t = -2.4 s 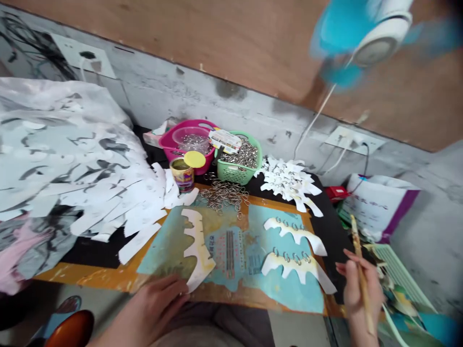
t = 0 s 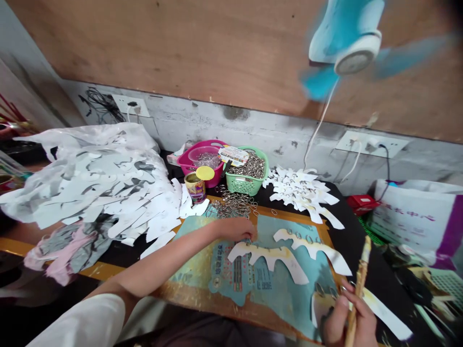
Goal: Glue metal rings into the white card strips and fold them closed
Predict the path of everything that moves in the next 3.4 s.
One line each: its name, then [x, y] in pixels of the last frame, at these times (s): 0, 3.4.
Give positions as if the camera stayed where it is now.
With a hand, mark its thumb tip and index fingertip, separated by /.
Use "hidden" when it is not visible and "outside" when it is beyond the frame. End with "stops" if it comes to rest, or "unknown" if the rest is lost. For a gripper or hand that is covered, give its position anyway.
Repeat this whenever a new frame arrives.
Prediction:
left hand: [247, 236]/[253, 247] [250, 233]/[253, 230]

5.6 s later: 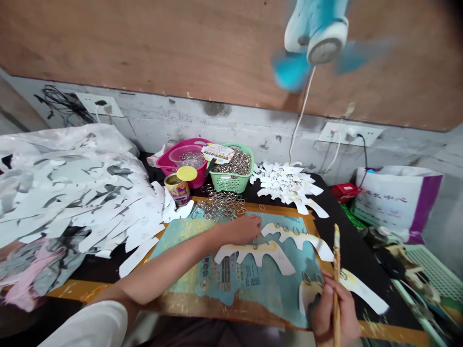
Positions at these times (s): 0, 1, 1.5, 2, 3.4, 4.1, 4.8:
wooden glue brush: hidden hidden [337, 292] [336, 292] [263, 231] [173, 167] [221, 194]
notched white card strip: [139, 256] [139, 256] [139, 256] [139, 256] [138, 256] [17, 174] [141, 241]
left hand: [256, 236]/[252, 239] [227, 206]/[229, 206] [237, 211]/[243, 208] [252, 221]/[256, 223] [136, 265]/[137, 255] outside/[12, 184] unknown

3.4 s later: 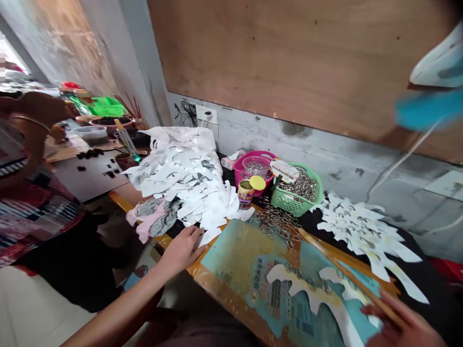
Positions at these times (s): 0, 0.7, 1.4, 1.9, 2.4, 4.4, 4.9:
wooden glue brush: [351, 278] [259, 175] [295, 213] [330, 286] [289, 294] hidden [325, 296]
notched white card strip: [209, 236] [188, 157] [227, 228] [252, 273] stops
left hand: [207, 243]/[207, 235] [182, 153]/[182, 162] unknown
right hand: [371, 291]/[357, 277] [249, 173]/[253, 184] [315, 207]/[304, 214] [330, 278]/[321, 269] [277, 277]/[274, 271] unknown

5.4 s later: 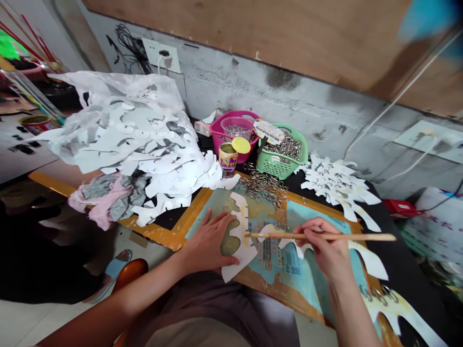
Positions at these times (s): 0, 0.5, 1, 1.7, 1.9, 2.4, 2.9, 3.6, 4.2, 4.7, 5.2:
wooden glue brush: [320, 236] [320, 242] [323, 248] [301, 152] [254, 139] [287, 153] [310, 205] [305, 220] [311, 219] [302, 216] [305, 218]
left hand: [237, 261]/[238, 217] [238, 261]/[238, 217] [238, 260]/[237, 217] [237, 267]/[237, 217] [237, 268]/[237, 216] [237, 268]/[237, 217] [236, 261]/[236, 219] [234, 211]/[241, 196] [234, 211]/[240, 193] stops
right hand: [304, 232]/[303, 231] [302, 234]/[300, 235] [309, 241]/[305, 242] [275, 143]/[270, 150] [237, 137]/[238, 147] [279, 143]/[279, 153] [316, 200]/[313, 198] [293, 212]/[290, 218] [291, 209]/[286, 212] [282, 208]/[279, 209] [283, 209]/[281, 211]

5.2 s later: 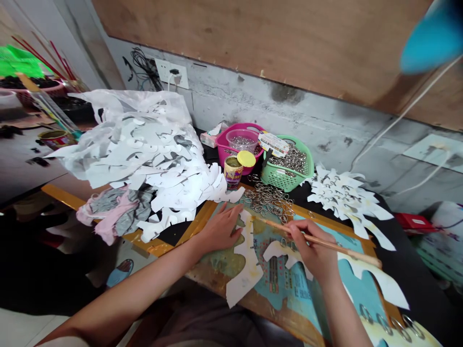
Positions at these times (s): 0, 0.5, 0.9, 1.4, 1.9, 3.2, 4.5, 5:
wooden glue brush: [315, 240] [319, 236] [316, 231] [311, 232] [310, 233] [331, 270] [322, 261] [326, 267]
left hand: [239, 228]/[245, 207] [239, 229]/[245, 207] [239, 229]/[245, 208] [245, 243]/[246, 209] [243, 253]/[246, 209] stops
right hand: [290, 229]/[288, 231] [297, 228]/[294, 231] [300, 224]/[298, 232] [301, 223]/[300, 231] [301, 225]/[302, 233] [313, 263]/[311, 261] [314, 257]/[310, 260] [318, 263]/[314, 268]

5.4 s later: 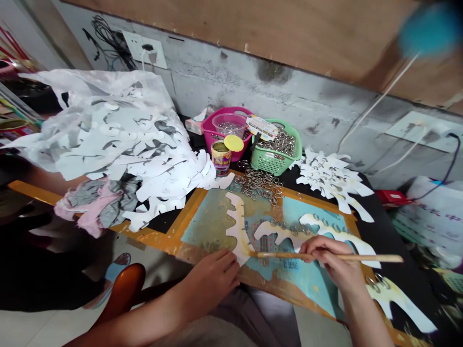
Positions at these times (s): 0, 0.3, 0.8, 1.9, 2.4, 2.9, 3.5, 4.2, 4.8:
wooden glue brush: [326, 256] [323, 267] [338, 274] [339, 264] [267, 140] [280, 140] [312, 233] [322, 248] [325, 257]
left hand: [240, 280]/[239, 274] [230, 273]/[235, 274] [223, 268]/[232, 269] [223, 270]/[231, 272] [229, 275]/[232, 274] stops
right hand: [314, 252]/[310, 256] [316, 260]/[311, 264] [323, 260]/[319, 261] [315, 235]/[317, 230] [245, 133]/[252, 146] [265, 130]/[271, 143] [304, 223]/[309, 235] [310, 236]/[316, 249] [316, 246]/[320, 260]

